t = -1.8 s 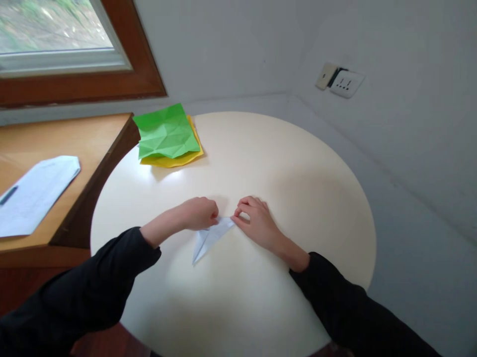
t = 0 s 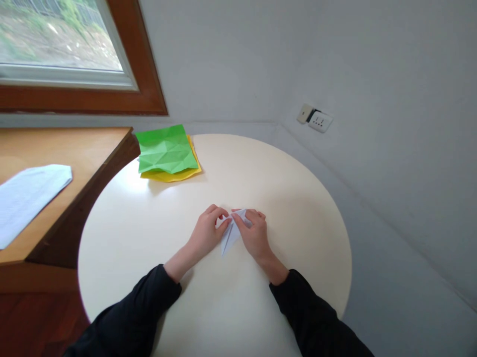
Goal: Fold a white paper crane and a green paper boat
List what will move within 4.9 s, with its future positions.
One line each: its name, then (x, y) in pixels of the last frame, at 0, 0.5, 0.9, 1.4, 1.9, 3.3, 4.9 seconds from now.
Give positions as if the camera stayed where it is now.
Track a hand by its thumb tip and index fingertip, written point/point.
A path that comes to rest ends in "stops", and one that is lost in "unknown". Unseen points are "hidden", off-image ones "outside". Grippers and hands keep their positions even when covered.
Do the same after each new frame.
white origami paper: (233, 227) (228, 222) (222, 213) (220, 208) (211, 201) (217, 209) (233, 226)
left hand: (228, 219)/(228, 220) (226, 216)/(215, 215) (219, 215)/(210, 208) (215, 209)/(207, 205) (205, 206)/(201, 200) (211, 211)/(211, 207) (228, 225)/(226, 221)
right hand: (233, 213)/(231, 218) (231, 212)/(227, 211) (226, 221)/(215, 216) (221, 228)/(208, 222) (240, 209)/(244, 198) (228, 214)/(229, 208) (227, 220)/(225, 216)

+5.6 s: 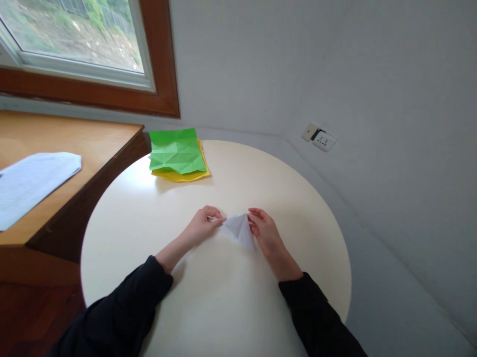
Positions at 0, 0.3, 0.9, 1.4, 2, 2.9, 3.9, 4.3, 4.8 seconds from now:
white origami paper: (239, 227) (229, 226) (224, 230) (219, 228) (218, 227) (223, 228) (223, 228) (223, 244) (227, 246)
left hand: (225, 223)/(222, 225) (218, 223)/(217, 224) (212, 225)/(216, 228) (209, 226)/(212, 229) (208, 225)/(207, 229) (221, 254)/(222, 232) (214, 236)/(220, 229) (217, 255)/(225, 247) (219, 244)/(222, 247)
right hand: (248, 215)/(248, 212) (233, 228)/(230, 223) (226, 235)/(221, 227) (227, 229)/(229, 234) (226, 223)/(229, 228) (224, 223)/(228, 228) (233, 223)/(232, 227) (231, 246)/(225, 249) (243, 241)/(240, 243)

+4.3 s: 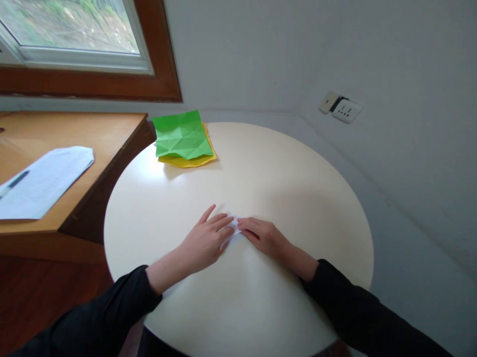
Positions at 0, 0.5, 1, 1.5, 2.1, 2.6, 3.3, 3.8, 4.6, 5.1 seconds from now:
white origami paper: (234, 227) (238, 228) (240, 229) (240, 227) (243, 227) (244, 227) (236, 214) (224, 201) (204, 188) (202, 197)
left hand: (228, 237)/(237, 230) (230, 227)/(233, 230) (238, 224)/(232, 227) (236, 217)/(233, 224) (239, 218)/(235, 223) (239, 216)/(235, 223) (235, 197)/(230, 202) (218, 187)/(214, 190) (201, 189)/(197, 176) (199, 190)/(192, 166)
right hand: (242, 229)/(237, 232) (255, 224)/(251, 225) (252, 219)/(253, 222) (252, 218)/(255, 221) (254, 217)/(257, 220) (265, 215)/(258, 212) (282, 197)/(292, 204) (241, 208)/(252, 203) (208, 195)/(204, 176) (205, 202)/(197, 178)

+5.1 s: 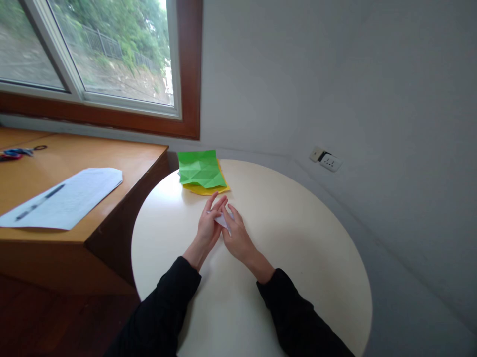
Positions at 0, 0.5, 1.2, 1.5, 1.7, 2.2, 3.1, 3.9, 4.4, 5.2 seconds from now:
white origami paper: (222, 221) (232, 229) (239, 227) (238, 220) (238, 218) (240, 219) (242, 214) (242, 212) (247, 220) (261, 242)
left hand: (223, 215)/(217, 195) (222, 218)/(223, 193) (235, 215)/(230, 200) (241, 222)/(240, 222) (237, 220)/(236, 220) (238, 222)/(234, 226) (238, 227)/(239, 227) (240, 228)/(238, 220) (247, 232)/(243, 223) (258, 249)/(260, 242)
right hand: (223, 226)/(219, 205) (241, 221)/(242, 212) (248, 220)/(249, 221) (250, 221)/(250, 222) (250, 222)/(250, 223) (250, 223)/(251, 225) (249, 225)/(247, 222) (249, 227)/(242, 223) (276, 213)/(267, 210) (269, 224)/(266, 227)

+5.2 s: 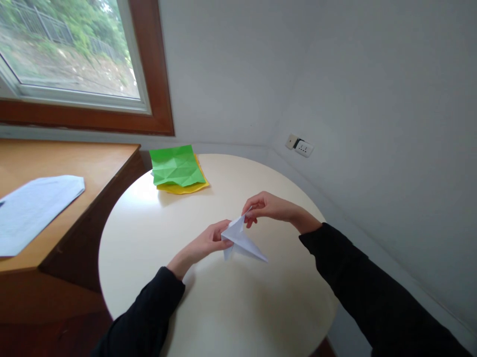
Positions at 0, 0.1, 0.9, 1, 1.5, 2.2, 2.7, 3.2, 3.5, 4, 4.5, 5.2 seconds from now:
white origami paper: (238, 235) (238, 233) (233, 206) (233, 205) (228, 209) (226, 214) (227, 212) (230, 211) (230, 212) (223, 199) (225, 197) (227, 196)
left hand: (234, 243)/(239, 235) (233, 238)/(238, 223) (221, 216)/(225, 211) (221, 216)/(224, 213) (219, 220)/(221, 218) (218, 221)/(220, 215) (224, 221)/(221, 221) (226, 221)/(226, 223) (223, 219)/(226, 216) (222, 207)/(216, 199) (221, 200)/(221, 204) (220, 203)/(222, 204)
right hand: (245, 217)/(243, 220) (244, 214)/(242, 217) (244, 204)/(243, 204) (243, 204)/(242, 205) (239, 213)/(239, 213) (236, 217)/(230, 217) (232, 222)/(230, 223) (231, 223)/(228, 216) (232, 221)/(229, 214) (226, 208)/(225, 200) (224, 199)/(227, 193) (231, 197)/(232, 189)

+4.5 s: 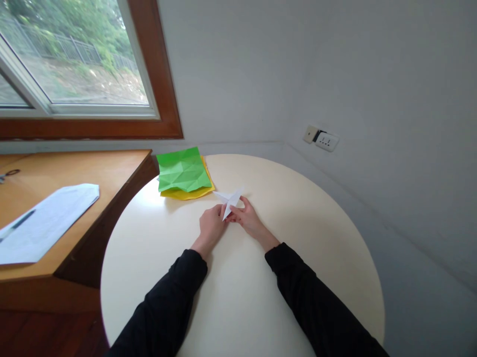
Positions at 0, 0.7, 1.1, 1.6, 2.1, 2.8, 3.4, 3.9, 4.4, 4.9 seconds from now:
left hand: (226, 206)/(227, 211) (226, 209)/(229, 210) (227, 210)/(230, 210) (224, 209)/(228, 210) (224, 205)/(222, 201) (229, 205)/(227, 203) (221, 203)/(224, 199) (215, 200)/(220, 196) stops
right hand: (229, 206)/(234, 198) (237, 203)/(239, 193) (233, 207)/(236, 197) (232, 208)/(235, 206) (235, 205)/(236, 204) (230, 209)/(231, 204) (239, 202)/(240, 197) (244, 199)/(242, 196) (242, 200)/(240, 197) (245, 200)/(245, 197)

